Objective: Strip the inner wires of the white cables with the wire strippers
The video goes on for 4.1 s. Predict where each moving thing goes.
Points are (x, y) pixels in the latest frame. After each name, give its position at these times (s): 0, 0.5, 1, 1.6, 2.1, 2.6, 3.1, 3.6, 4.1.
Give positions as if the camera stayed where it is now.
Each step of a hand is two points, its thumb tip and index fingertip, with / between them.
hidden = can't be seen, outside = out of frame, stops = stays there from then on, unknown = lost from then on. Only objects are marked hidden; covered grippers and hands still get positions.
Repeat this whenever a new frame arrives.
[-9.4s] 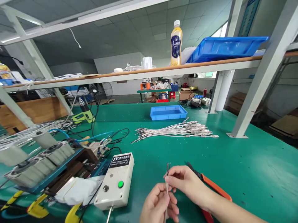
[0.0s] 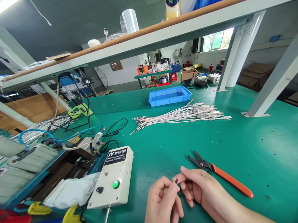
left hand: (177, 180)/(178, 197) (178, 182)/(177, 197) (176, 181)/(176, 197) (180, 183)/(184, 199) (179, 184)/(185, 198) (182, 187)/(185, 200) (182, 186)/(180, 195) (182, 186)/(178, 194) (182, 187)/(184, 198)
right hand: (180, 167)/(175, 185) (174, 177)/(177, 191) (173, 180)/(173, 188) (174, 180)/(178, 192) (175, 176)/(179, 187) (174, 178)/(180, 195) (176, 174)/(183, 188) (180, 178)/(185, 192) (177, 180)/(180, 187)

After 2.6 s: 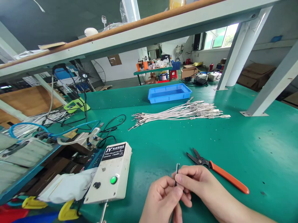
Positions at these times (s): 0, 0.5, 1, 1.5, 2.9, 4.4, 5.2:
left hand: (181, 183)/(182, 196) (180, 182)/(178, 191) (181, 182)/(177, 190) (181, 183)/(182, 194) (176, 179)/(178, 194) (176, 185)/(175, 202) (172, 183)/(175, 200)
right hand: (173, 174)/(179, 191) (176, 170)/(182, 184) (180, 175)/(184, 188) (176, 177)/(179, 183) (176, 175)/(178, 189) (174, 177)/(181, 195) (176, 176)/(179, 190)

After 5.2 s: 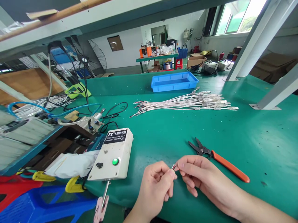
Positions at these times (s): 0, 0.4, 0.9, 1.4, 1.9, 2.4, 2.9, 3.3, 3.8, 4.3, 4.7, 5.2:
white cable with exposed inner wires: (173, 168) (175, 167) (169, 164) (160, 168) (157, 165) (155, 160) (158, 162) (159, 160) (157, 161) stops
orange-handled wire strippers: (214, 155) (214, 155) (214, 155) (204, 164) (195, 183) (186, 174) (191, 178) (192, 178) (191, 179) stops
left hand: (173, 168)/(174, 183) (175, 167)/(175, 181) (173, 163)/(172, 174) (167, 168)/(165, 174) (161, 166)/(163, 171) (161, 158)/(160, 165) stops
right hand: (177, 161)/(179, 174) (175, 161)/(178, 175) (178, 158)/(179, 164) (204, 179)/(211, 167) (201, 183)/(195, 172) (188, 188)/(181, 174) (189, 186)/(183, 171) (189, 185)/(184, 172) (191, 188)/(182, 175) (189, 188)/(182, 179) (190, 189)/(183, 182) (184, 187)/(181, 182)

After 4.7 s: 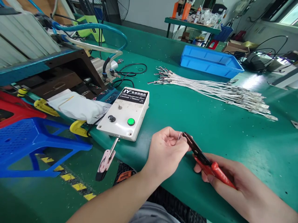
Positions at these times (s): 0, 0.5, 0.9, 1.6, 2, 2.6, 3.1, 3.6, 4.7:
right hand: (205, 176)/(194, 165) (199, 172)/(191, 165) (201, 170)/(192, 161) (198, 171)/(191, 163) (197, 167)/(190, 160) (199, 172)/(191, 159) (197, 167)/(191, 159) (198, 165)/(192, 158) (197, 170)/(191, 160)

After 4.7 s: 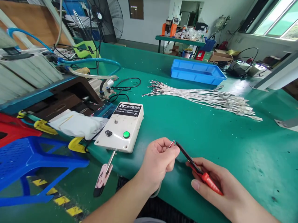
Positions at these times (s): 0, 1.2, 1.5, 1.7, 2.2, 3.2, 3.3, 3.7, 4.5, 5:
white cable with exposed inner wires: (170, 146) (189, 157) (194, 161) (195, 163) (188, 154) (179, 156) (183, 153) (187, 151) (191, 156) (190, 156)
orange-handled wire strippers: (200, 173) (207, 150) (214, 147) stops
left hand: (180, 148)/(170, 152) (196, 159)/(194, 168) (198, 163)/(196, 172) (200, 164)/(197, 174) (194, 155)/(193, 162) (181, 143)/(183, 148) (187, 146)/(185, 154) (189, 150)/(186, 159) (194, 156)/(184, 160) (193, 157)/(182, 165)
right hand: (190, 177)/(185, 168) (205, 162)/(201, 149) (205, 170)/(201, 169) (208, 169)/(205, 173) (222, 138)/(214, 138) (186, 145)/(185, 156) (190, 145)/(188, 154) (193, 146)/(190, 156) (201, 146)/(195, 156) (198, 150)/(194, 157)

